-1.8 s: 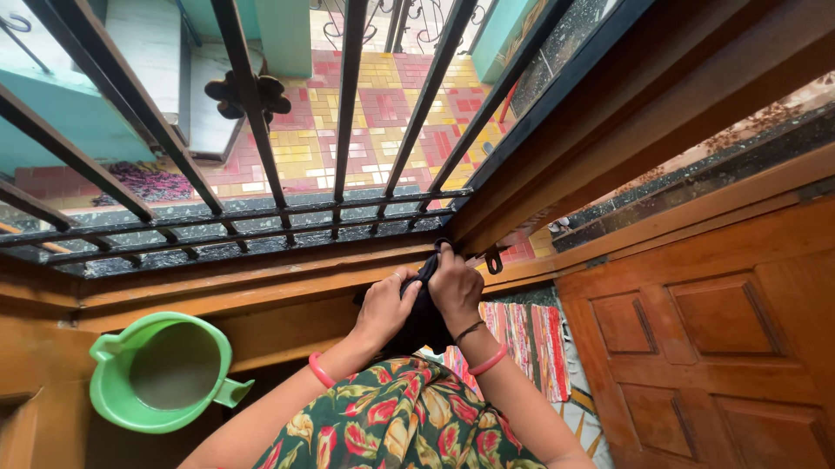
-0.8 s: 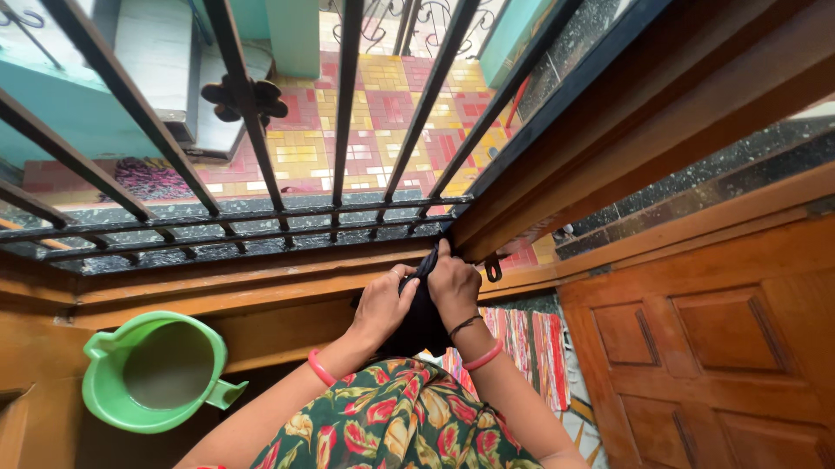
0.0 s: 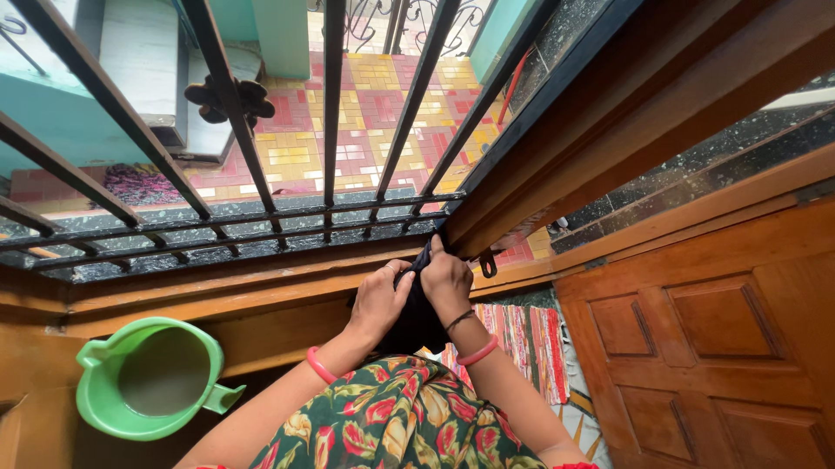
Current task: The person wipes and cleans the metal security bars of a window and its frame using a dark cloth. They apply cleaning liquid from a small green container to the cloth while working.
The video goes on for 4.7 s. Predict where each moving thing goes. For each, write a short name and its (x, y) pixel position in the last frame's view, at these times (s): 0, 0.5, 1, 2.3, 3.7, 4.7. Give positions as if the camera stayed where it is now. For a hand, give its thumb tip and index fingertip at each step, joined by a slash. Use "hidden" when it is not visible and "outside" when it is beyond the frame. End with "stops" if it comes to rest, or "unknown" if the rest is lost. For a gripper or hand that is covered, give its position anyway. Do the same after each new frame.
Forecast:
dark cloth: (415, 313) (420, 308) (417, 317) (335, 335) (227, 355) (242, 356)
left hand: (412, 272)/(407, 264) (412, 275)/(408, 266) (412, 282)/(409, 274) (333, 377)/(327, 353) (171, 386)/(156, 371) (216, 350)/(199, 346)
right hand: (435, 255)/(437, 235) (440, 251)/(436, 233) (447, 278)/(451, 259) (356, 310)/(332, 296) (154, 344)/(151, 335) (143, 318)/(158, 324)

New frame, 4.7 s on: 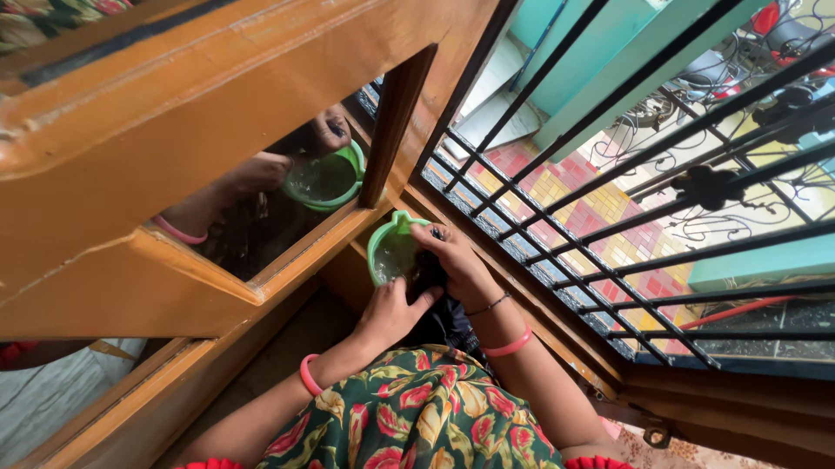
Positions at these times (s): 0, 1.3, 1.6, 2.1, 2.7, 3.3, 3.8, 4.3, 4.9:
dark cloth: (441, 310) (429, 308) (424, 309) (425, 313) (431, 303) (424, 316) (420, 320) (424, 314) (504, 353)
left hand: (436, 291)/(412, 273) (404, 282)/(393, 254) (400, 279)/(399, 269) (405, 276)/(393, 279) (402, 273)/(391, 268) (405, 293)/(402, 267) (407, 289)/(405, 269) (407, 289)/(403, 270) (410, 289)/(414, 285)
right hand: (419, 228)/(420, 240) (399, 251)/(400, 244) (397, 233)/(405, 245) (400, 237)/(406, 252) (403, 268)/(403, 246) (398, 250)/(394, 237) (400, 240)/(402, 247) (405, 257)/(408, 234) (572, 385)/(571, 352)

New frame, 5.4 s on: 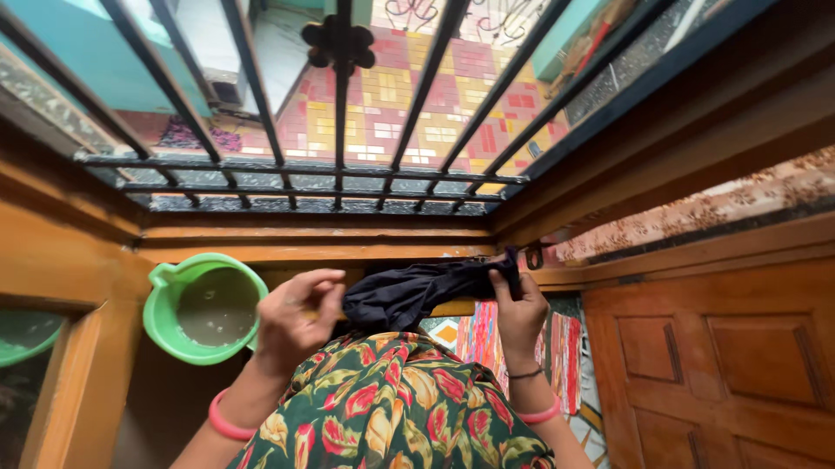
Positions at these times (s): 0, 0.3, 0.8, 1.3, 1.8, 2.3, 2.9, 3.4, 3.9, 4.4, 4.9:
dark cloth: (411, 292) (461, 275) (448, 264) (448, 266) (447, 269) (451, 276) (454, 268) (452, 272) (453, 272) (456, 281) (463, 276)
left hand: (338, 285)/(333, 271) (431, 320)/(428, 278) (437, 290)/(436, 270) (439, 288)/(440, 269) (441, 288)/(441, 269) (438, 291)/(443, 271) (443, 290)/(445, 270) (444, 293)/(446, 274) (442, 285)/(443, 264) (443, 294)/(449, 273) (446, 296)/(451, 274)
right hand: (496, 274)/(497, 276) (524, 264)/(513, 267) (464, 230)/(492, 224) (466, 229)/(481, 234) (471, 225)/(477, 235) (481, 248)/(487, 250) (480, 229)/(485, 219) (480, 233)/(481, 229) (477, 229)/(488, 214) (485, 255)/(492, 240) (491, 252)/(495, 238)

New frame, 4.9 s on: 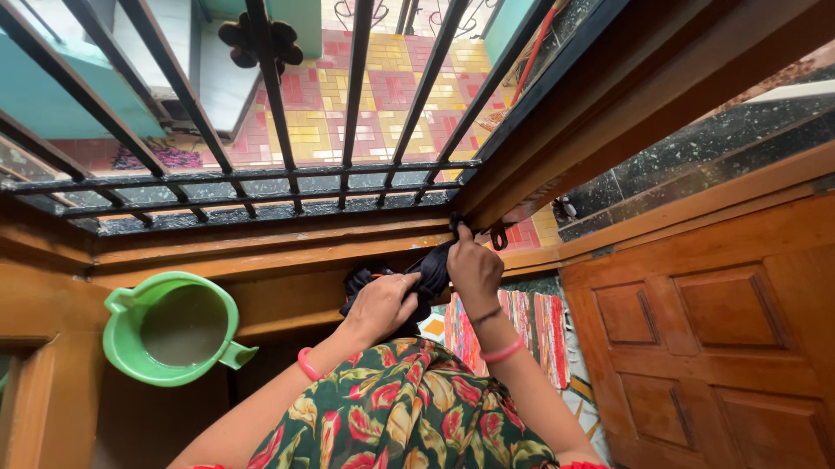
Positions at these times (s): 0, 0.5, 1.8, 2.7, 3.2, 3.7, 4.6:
dark cloth: (431, 274) (420, 270) (404, 292) (385, 285) (349, 313) (398, 284) (341, 323)
left hand: (413, 297)/(416, 274) (408, 295)/(410, 273) (396, 304)/(396, 280) (372, 314)/(372, 289) (349, 328)/(346, 312) (381, 308)/(384, 284) (331, 333)/(329, 317)
right hand: (458, 246)/(460, 231) (444, 231)/(449, 216) (410, 223)/(415, 228) (394, 223)/(405, 227) (311, 249)/(308, 237) (424, 227)/(421, 214) (297, 243)/(307, 250)

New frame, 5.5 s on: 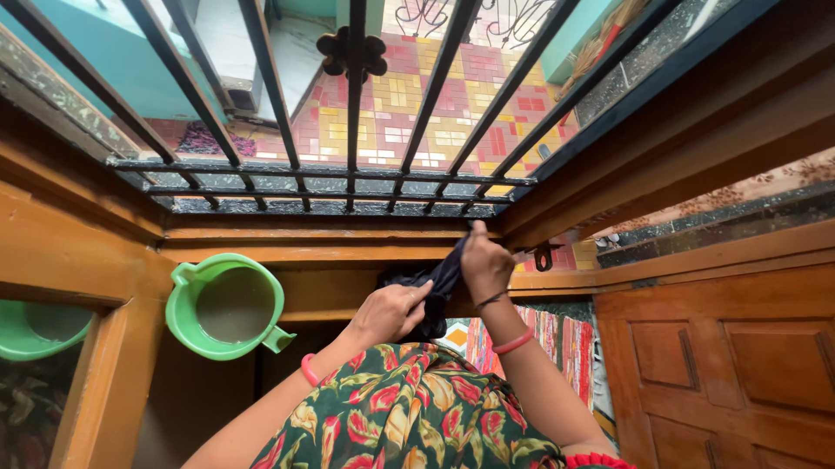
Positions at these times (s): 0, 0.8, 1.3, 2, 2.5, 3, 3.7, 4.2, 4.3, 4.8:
dark cloth: (437, 285) (401, 294) (364, 290) (277, 316) (285, 258) (287, 263) (276, 299) (276, 306) (279, 309) (276, 318)
left hand: (421, 307)/(429, 285) (393, 329)/(401, 311) (364, 334)/(370, 319) (256, 321)/(249, 311) (223, 331)/(208, 320) (228, 325)/(207, 310) (235, 314)/(182, 285) (234, 309)/(192, 287) (238, 308)/(203, 285) (251, 310)/(234, 299)
right hand: (472, 231)/(475, 229) (418, 255)/(422, 249) (372, 250)/(362, 248) (216, 276)/(216, 265) (255, 297)/(256, 287) (256, 290)/(266, 285) (219, 300)/(224, 266) (204, 282)/(191, 278) (194, 282)/(196, 274) (197, 273)/(213, 268)

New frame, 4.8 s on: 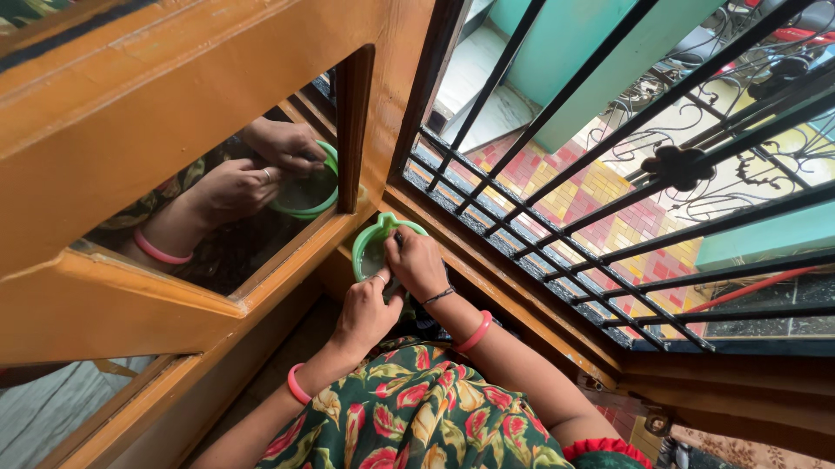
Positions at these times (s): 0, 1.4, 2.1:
dark cloth: (412, 310) (438, 292) (424, 310)
left hand: (399, 290)/(390, 273) (397, 263)/(395, 238) (385, 277)/(385, 240)
right hand: (388, 236)/(395, 239) (425, 262)/(425, 242) (391, 229)/(394, 239)

